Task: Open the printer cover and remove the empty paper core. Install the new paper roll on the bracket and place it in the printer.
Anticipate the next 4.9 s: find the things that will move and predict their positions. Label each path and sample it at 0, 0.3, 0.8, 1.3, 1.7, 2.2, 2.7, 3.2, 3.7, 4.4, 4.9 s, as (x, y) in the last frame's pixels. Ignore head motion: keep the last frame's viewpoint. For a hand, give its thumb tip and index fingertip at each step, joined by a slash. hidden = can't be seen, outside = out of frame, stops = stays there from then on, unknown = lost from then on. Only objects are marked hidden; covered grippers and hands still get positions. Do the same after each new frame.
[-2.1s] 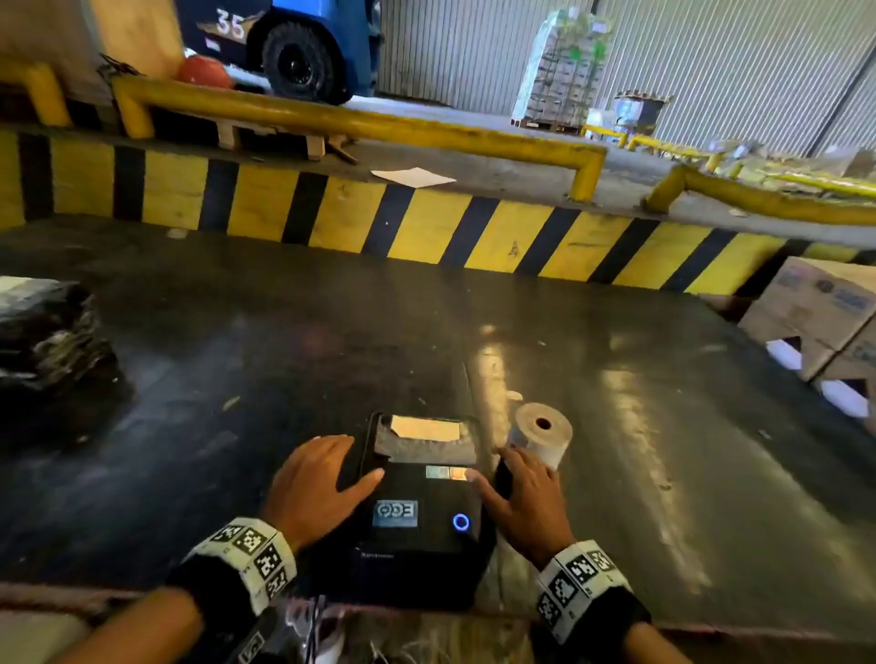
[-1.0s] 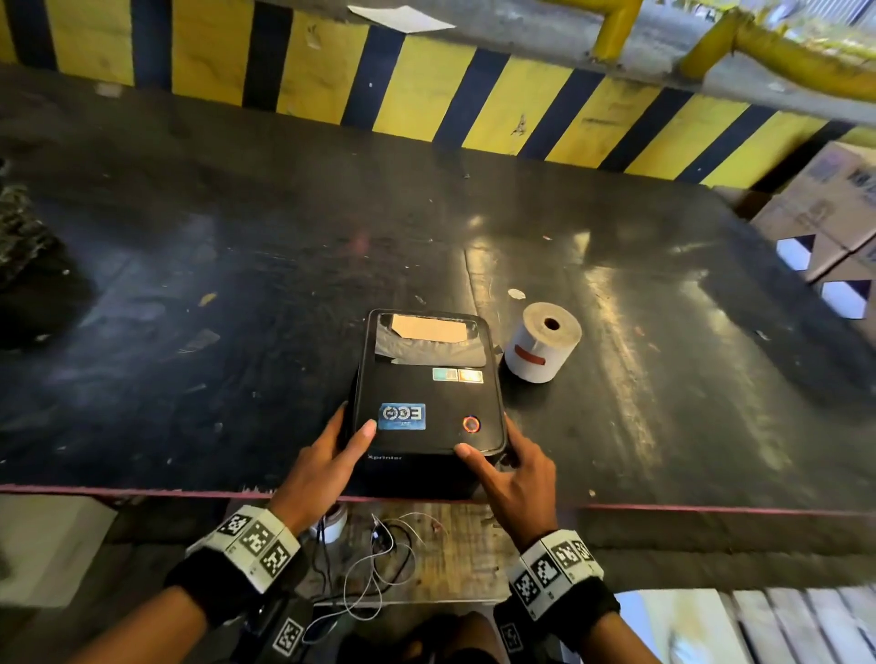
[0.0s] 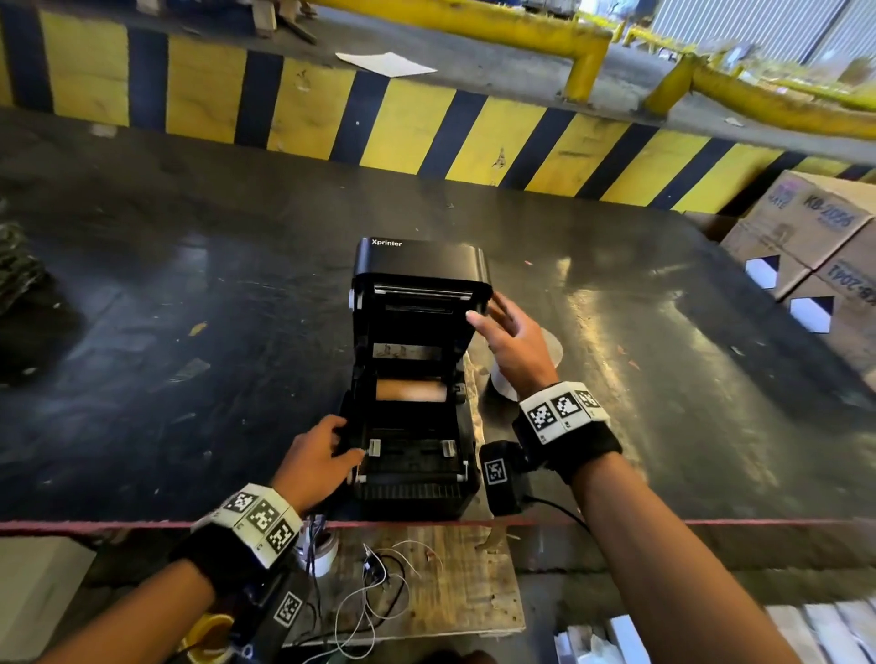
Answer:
brown cardboard core: (411, 390) (411, 390) (421, 364) (541, 390) (612, 433) (583, 431) (559, 428) stops
white paper roll: (547, 355) (547, 355) (547, 355) (547, 355) (547, 355) (547, 355) (547, 355) (547, 355) (531, 359) (618, 339) (645, 335)
black roll spindle bracket: hidden hidden (465, 363) (598, 384) (668, 421) (638, 415) (616, 416) (585, 438) hidden hidden hidden
black spindle end guide: hidden hidden (381, 356) (503, 372) (555, 413) hidden hidden hidden hidden hidden hidden
red tape strip: (513, 377) (513, 377) (513, 377) (513, 377) (513, 377) (513, 377) (513, 377) (513, 377) (521, 379) (623, 331) (666, 333)
left hand: (361, 450)/(348, 423) (372, 401)/(356, 369) (384, 368)/(378, 357) (503, 376)/(496, 360) (537, 418)/(536, 404) (570, 403)/(567, 412) (544, 428)/(541, 418) (537, 432)/(530, 423) (520, 383)/(525, 382) (614, 313)/(603, 340) (661, 312)/(630, 326)
right hand: (471, 317)/(483, 292) (456, 352)/(476, 330) (450, 390)/(464, 353) (571, 391)/(576, 374) (640, 427)/(643, 413) (604, 420)/(603, 407) (611, 416)/(608, 410) (577, 443)/(577, 437) (537, 378)/(529, 347) (657, 348)/(636, 336) (668, 326)/(665, 303)

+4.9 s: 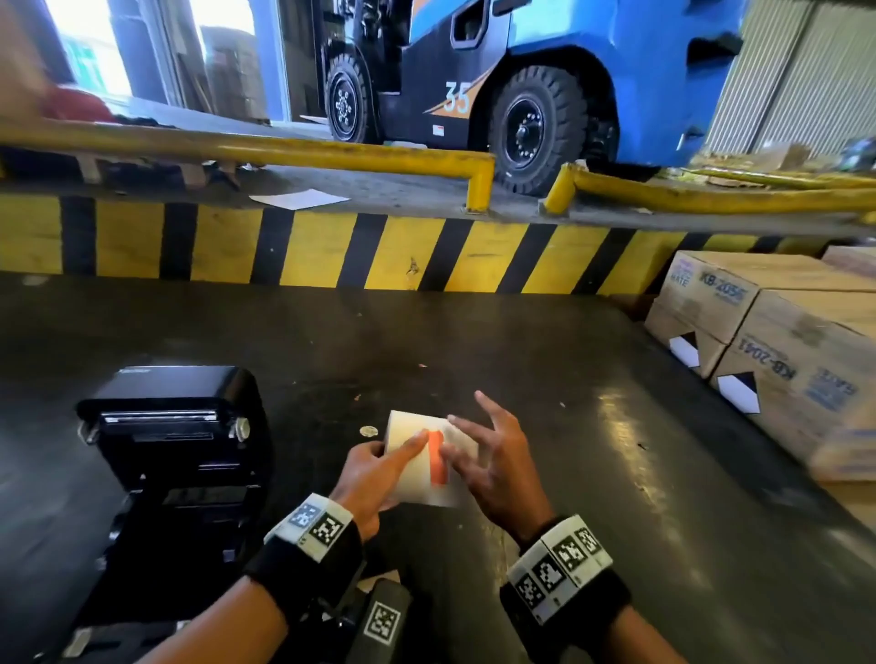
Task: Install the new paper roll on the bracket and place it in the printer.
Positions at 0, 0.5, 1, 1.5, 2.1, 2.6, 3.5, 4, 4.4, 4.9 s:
white paper roll: (430, 459) (396, 494) (363, 524) (345, 525) (324, 510) (342, 478) (369, 474) (406, 492) (439, 514) (451, 504)
black roll spindle bracket: hidden hidden (378, 621) (378, 621) (424, 523) (438, 469) (425, 468) (454, 476) (394, 499) (403, 492)
red tape strip: (437, 457) (405, 500) (470, 616) (471, 630) stops
left hand: (427, 434)/(417, 448) (400, 468)/(388, 488) (359, 492)/(352, 513) (336, 493)/(325, 512) (306, 488)/(296, 505) (319, 461)/(308, 469) (355, 454)/(333, 459) (394, 466)/(367, 478) (348, 523)/(348, 522) (343, 550)/(345, 530)
right hand: (444, 447)/(449, 418) (414, 487)/(407, 499) (467, 596)/(471, 595) (438, 590)/(448, 579) (454, 520)/(468, 518) (470, 483)/(483, 481) (433, 454)/(417, 431) (430, 461)/(421, 450) (471, 477)/(450, 496) (478, 462)/(459, 483)

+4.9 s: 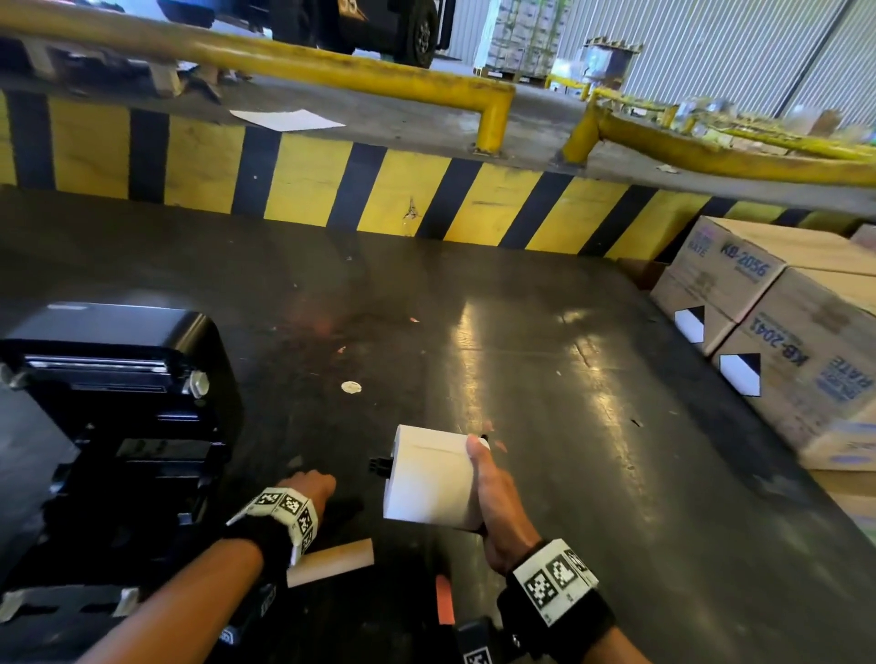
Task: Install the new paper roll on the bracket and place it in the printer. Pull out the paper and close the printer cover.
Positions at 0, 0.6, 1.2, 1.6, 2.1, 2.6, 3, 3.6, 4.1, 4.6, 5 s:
white paper roll: (434, 478) (398, 465) (240, 478) (79, 482) (82, 493) (109, 511) (100, 512) (95, 515) (88, 522) (92, 523) (106, 520)
black roll spindle bracket: (382, 467) (352, 459) (287, 442) hidden hidden hidden hidden hidden hidden hidden hidden
black spindle end guide: hidden (339, 450) (168, 483) hidden hidden hidden hidden hidden hidden hidden hidden
left hand: (315, 514)/(319, 492) (342, 490)/(352, 440) (168, 485)/(208, 466) (40, 448)/(79, 469) (49, 465)/(78, 478) (68, 505)/(88, 504) (43, 537)/(66, 508) (34, 567)/(2, 565) (21, 586)/outside (36, 573)/(5, 580) (40, 580)/(12, 597)
right hand: (467, 438)/(444, 458) (429, 424)/(410, 449) (280, 432)/(267, 444) (98, 434)/(123, 424) (50, 479)/(170, 429) (75, 525)/(191, 461) (91, 516)/(180, 493) (126, 543)/(131, 573) (108, 559)/(107, 580) (125, 568)/(100, 593) (133, 569)/(124, 596)

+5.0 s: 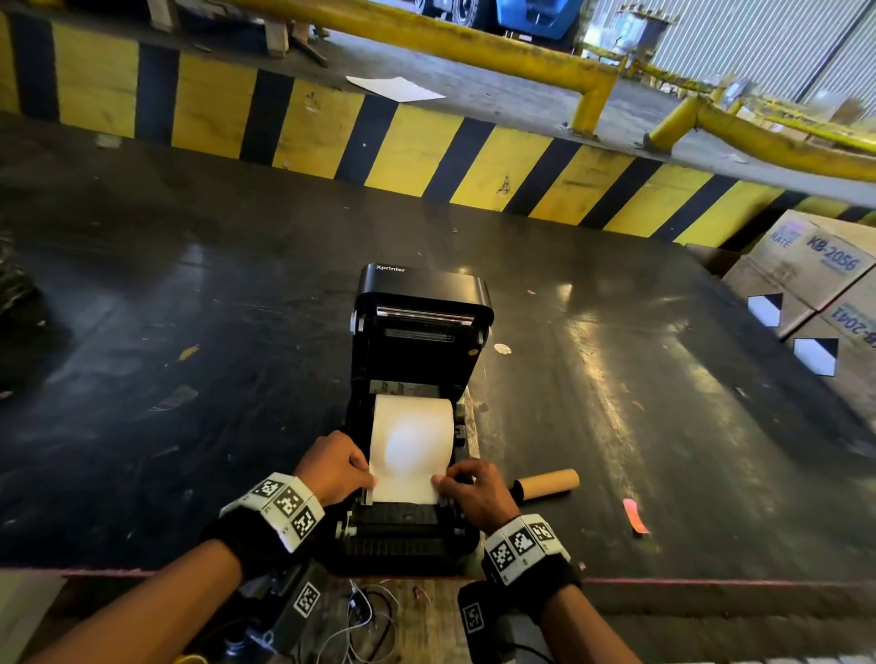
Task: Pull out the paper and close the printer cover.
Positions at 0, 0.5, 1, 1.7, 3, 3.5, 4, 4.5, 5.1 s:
left hand: (379, 478)/(362, 489) (380, 472)/(371, 481) (376, 469)/(372, 475) (378, 469)/(367, 486) (404, 518)/(401, 505) (387, 515)/(399, 518) (382, 604)/(397, 598) (389, 582)/(389, 537) (390, 299)/(375, 258)
right hand: (432, 476)/(444, 492) (437, 480)/(442, 494) (441, 474)/(445, 488) (439, 479)/(447, 494) (424, 522)/(433, 535) (420, 542)/(429, 546) (449, 640)/(443, 637) (439, 587)/(435, 568) (453, 311)/(475, 274)

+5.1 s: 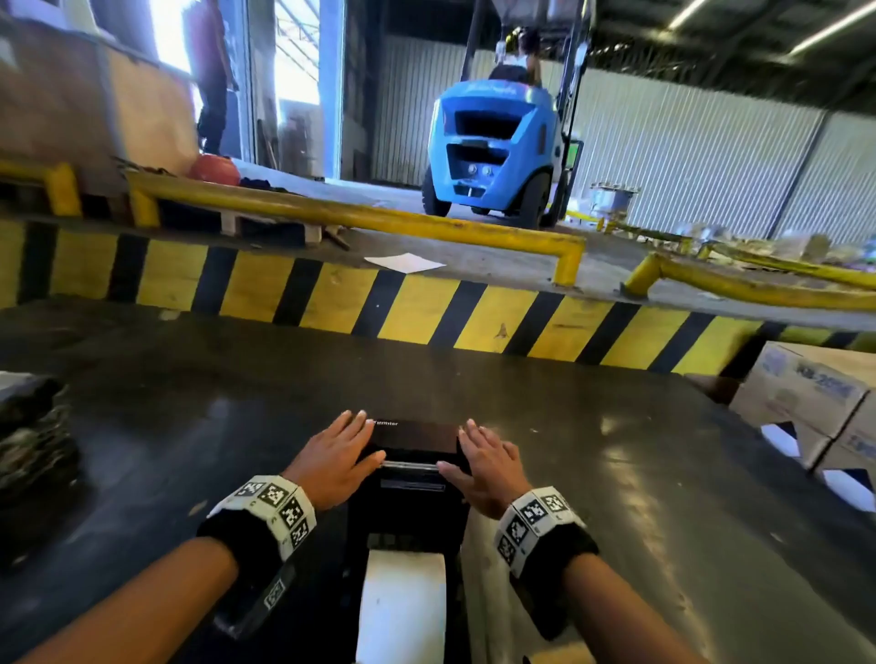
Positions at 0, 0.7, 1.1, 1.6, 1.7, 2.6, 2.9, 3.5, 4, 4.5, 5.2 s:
black label printer with hinged cover: (411, 465) (410, 536) (411, 536) (413, 523) (413, 511) (419, 475) (417, 495) (405, 616) stops
left hand: (381, 452)/(371, 414) (356, 543)/(355, 498) (349, 565)/(338, 521) (370, 513)/(356, 474) (371, 497)/(359, 471) (379, 447)/(367, 441) (373, 483)/(362, 463) outside/(338, 654) outside outside outside
right hand: (440, 461)/(460, 424) (460, 567)/(474, 510) (475, 581)/(489, 517) (465, 513)/(473, 493) (462, 498)/(471, 476) (452, 525)/(452, 580) (495, 488)/(492, 473) outside/(462, 635) outside outside outside

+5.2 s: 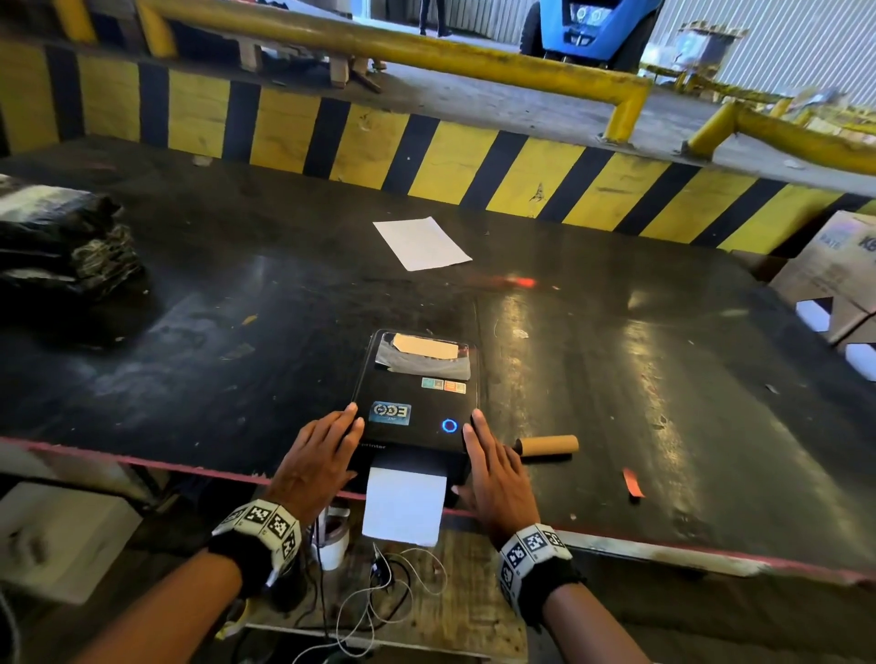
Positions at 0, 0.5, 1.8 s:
right hand: (452, 511)/(464, 434) (451, 516)/(464, 437) (463, 495)/(468, 420)

